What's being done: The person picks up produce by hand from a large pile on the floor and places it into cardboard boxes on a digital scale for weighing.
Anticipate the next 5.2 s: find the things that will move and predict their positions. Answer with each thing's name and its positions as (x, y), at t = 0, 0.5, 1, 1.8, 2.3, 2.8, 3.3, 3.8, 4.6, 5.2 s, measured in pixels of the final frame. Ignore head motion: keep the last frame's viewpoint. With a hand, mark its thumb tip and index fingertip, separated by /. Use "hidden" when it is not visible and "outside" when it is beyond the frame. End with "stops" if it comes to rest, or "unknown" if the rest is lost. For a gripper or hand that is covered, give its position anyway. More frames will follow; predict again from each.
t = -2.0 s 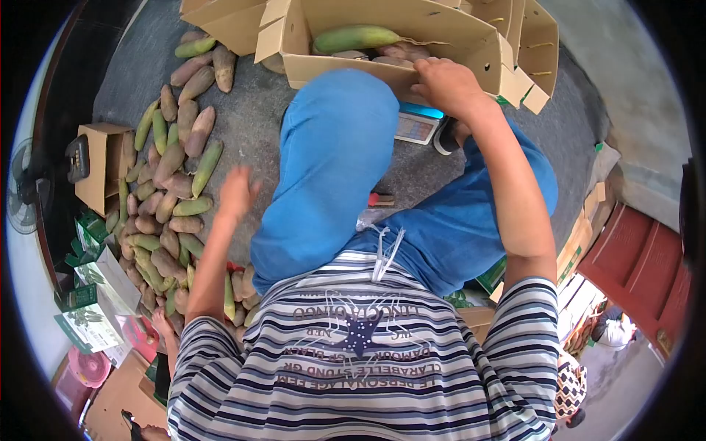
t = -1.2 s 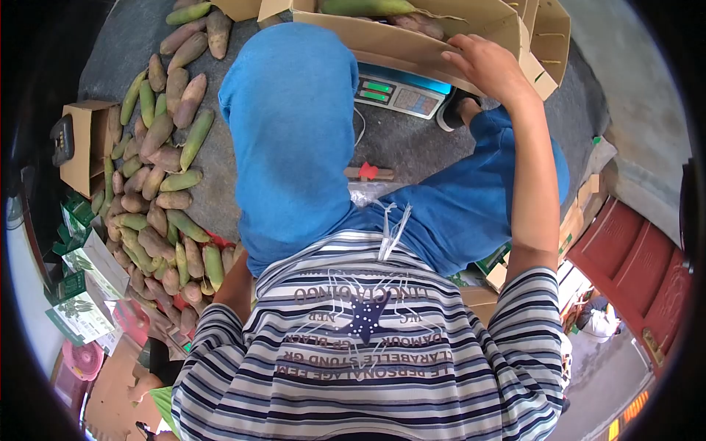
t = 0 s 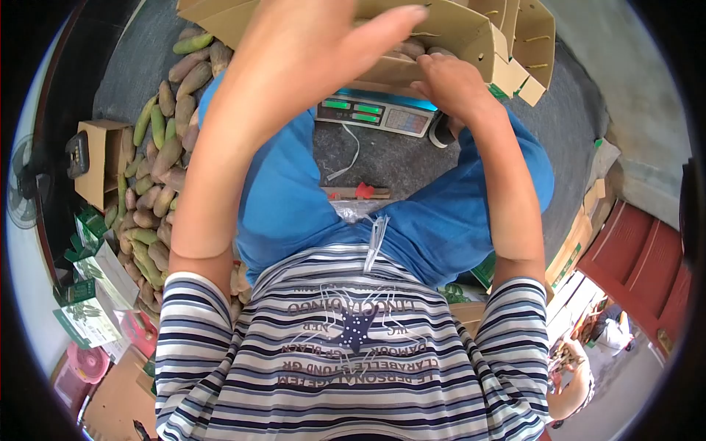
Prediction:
cardboard produce box with green print: (414, 46) (414, 46) (414, 46) (414, 46) (414, 46) (414, 46) (388, 36) (386, 31) (386, 36) (416, 36)
left hand: (415, 4)/outside (356, 53)/(346, 32) unknown
right hand: (420, 82)/(426, 66) (463, 50)/(472, 52) (495, 24)/(498, 33) (487, 28)/(493, 18) (488, 30)/(494, 21) (445, 73)/(452, 65) (439, 73)/(442, 61) (428, 75)/(426, 68) (426, 71)/(425, 65) (407, 2)/outside

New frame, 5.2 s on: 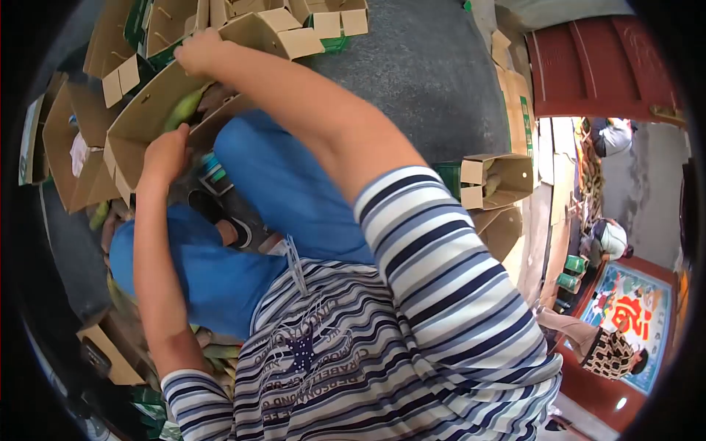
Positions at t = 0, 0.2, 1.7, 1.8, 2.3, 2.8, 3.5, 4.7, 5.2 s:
cardboard produce box with green print: (193, 99) (200, 93) (478, 126) (479, 126) (472, 126) (472, 132) (464, 138) stops
cardboard box with yellow handles: (336, 20) (336, 20) (336, 20) (336, 20) (336, 20) (336, 20) outside (382, 27) (199, 92)
left hand: (186, 150)/(183, 137) (188, 146)/(187, 132) (225, 81)/(229, 61) (214, 91)/(214, 72) (214, 118)/(215, 100) (209, 125)/(209, 108) (216, 127)/(213, 110) (113, 103)/(90, 92) (130, 119)/(113, 116)
right hand: (185, 67)/(185, 56) (193, 63)/(191, 63) (467, 119)/(468, 111) (426, 107)/(429, 106) (413, 137)/(416, 127) (425, 131)/(429, 125) (329, 15)/(326, 11) (404, 75)/(404, 69) (226, 107)/(219, 99)

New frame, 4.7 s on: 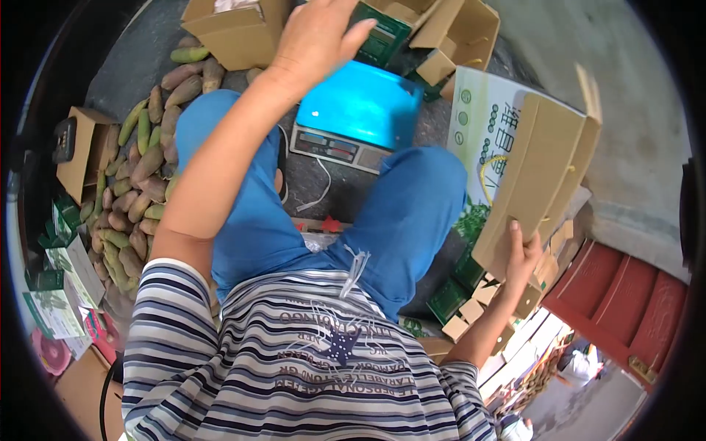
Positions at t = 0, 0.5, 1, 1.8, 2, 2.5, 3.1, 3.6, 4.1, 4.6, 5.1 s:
cardboard box with yellow handles: (524, 171) (377, 76) (367, 85) (375, 82) stops
left hand: (371, 21)/outside (346, 41)/(336, 20) (352, 30)/outside (328, 19)/outside (294, 105)/outside (326, 106)/outside (314, 85)/outside (301, 112)/outside (292, 144)/outside (303, 170)/outside (310, 207)/(268, 4)
right hand: (517, 223)/(518, 217) (397, 116)/(396, 104) (499, 87)/(504, 58) (520, 158)/(526, 132) (586, 254)/(588, 192) (550, 246)/(571, 161) (396, 167)/(423, 143) (428, 206)/(442, 184) (549, 350)/(539, 323) outside outside/(181, 420)

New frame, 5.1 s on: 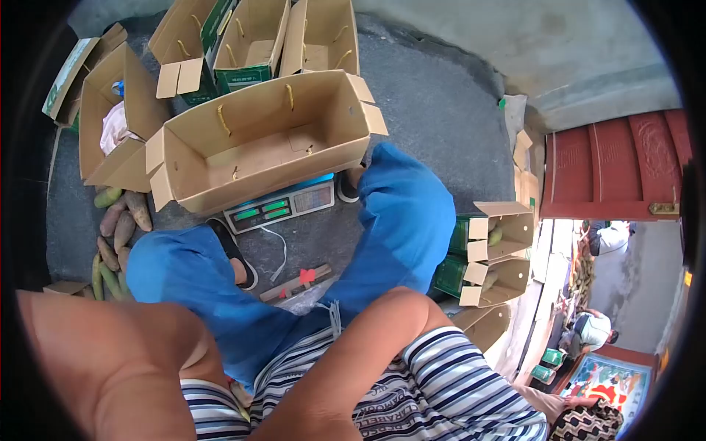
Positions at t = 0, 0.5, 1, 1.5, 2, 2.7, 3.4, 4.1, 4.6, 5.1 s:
thick brown radish: hidden hidden hidden hidden hidden hidden hidden (237, 79) (298, 132) (298, 132)
left hand: (177, 401)/(97, 411) (190, 404)/(109, 419) (196, 389)/(113, 402) (246, 221)/(245, 185) (259, 269)/(244, 248) (235, 361)/(228, 356) (255, 378)/(238, 371) (186, 173)/(128, 156) (228, 174)/(209, 167) (190, 281)/(176, 275)
right hand: outside (626, 296)/(625, 281) (612, 263)/(606, 244) (565, 117)/(542, 91) (293, 173)/(276, 154) (277, 175)/(269, 162) (289, 166)/(278, 161) (281, 171)/(272, 162) (275, 178)/(266, 169) (273, 177)/(267, 169)

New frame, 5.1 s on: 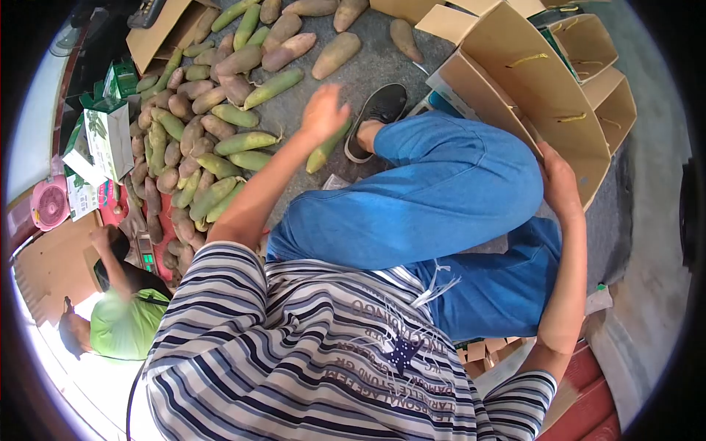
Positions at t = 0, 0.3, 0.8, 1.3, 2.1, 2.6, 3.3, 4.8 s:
long green radish: (325, 149) (330, 137) (364, 54) (517, 114) (497, 84) stops
open cardboard box with green ends: hidden hidden hidden (594, 305) (531, 289) (614, 237) (613, 196) (612, 191)
cardboard box with yellow handles: hidden hidden hidden hidden hidden hidden (581, 314) (615, 247)
left hand: (346, 106)/(340, 87) (329, 157)/(313, 142) (360, 92)/(348, 67) (565, 133)/(585, 114) (527, 141)/(539, 131) stops
right hand: (533, 158)/(535, 148) (532, 158)/(535, 144) (537, 161)/(542, 155) (536, 162)/(535, 155) (480, 299)/(488, 300) (595, 242)/(593, 250) (598, 202)/(608, 198) (604, 237)/(604, 240)

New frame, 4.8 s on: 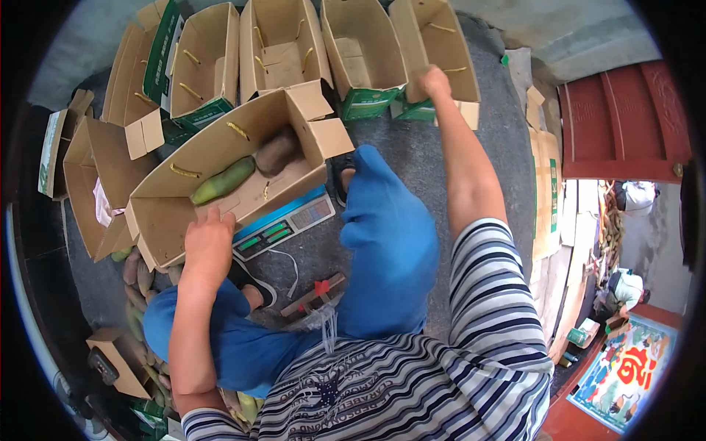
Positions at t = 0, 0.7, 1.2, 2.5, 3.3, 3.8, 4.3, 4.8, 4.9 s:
cardboard box with yellow handles: (436, 61) (421, 65) (430, 80) stops
grey-brown radish: hidden hidden hidden (193, 303) (153, 211) (222, 179) (282, 156) stops
cardboard box with white and green side: hidden hidden hidden hidden (510, 221) (510, 221) (506, 208) (508, 180) (504, 148)
left hand: (225, 234)/(225, 226) (224, 236)/(226, 226) (241, 239)/(237, 221) (201, 315)/(179, 302) (167, 235)/(133, 211) (251, 244)/(243, 206) (243, 223)/(240, 204) stops
right hand: (420, 74)/(426, 72) (405, 84)/(409, 78) (357, 78)/(354, 58) (283, 200)/(266, 197) (273, 201)/(272, 196) (270, 203)/(265, 195) (506, 251)/(521, 243) (515, 202)/(517, 207) (509, 172)/(511, 176)

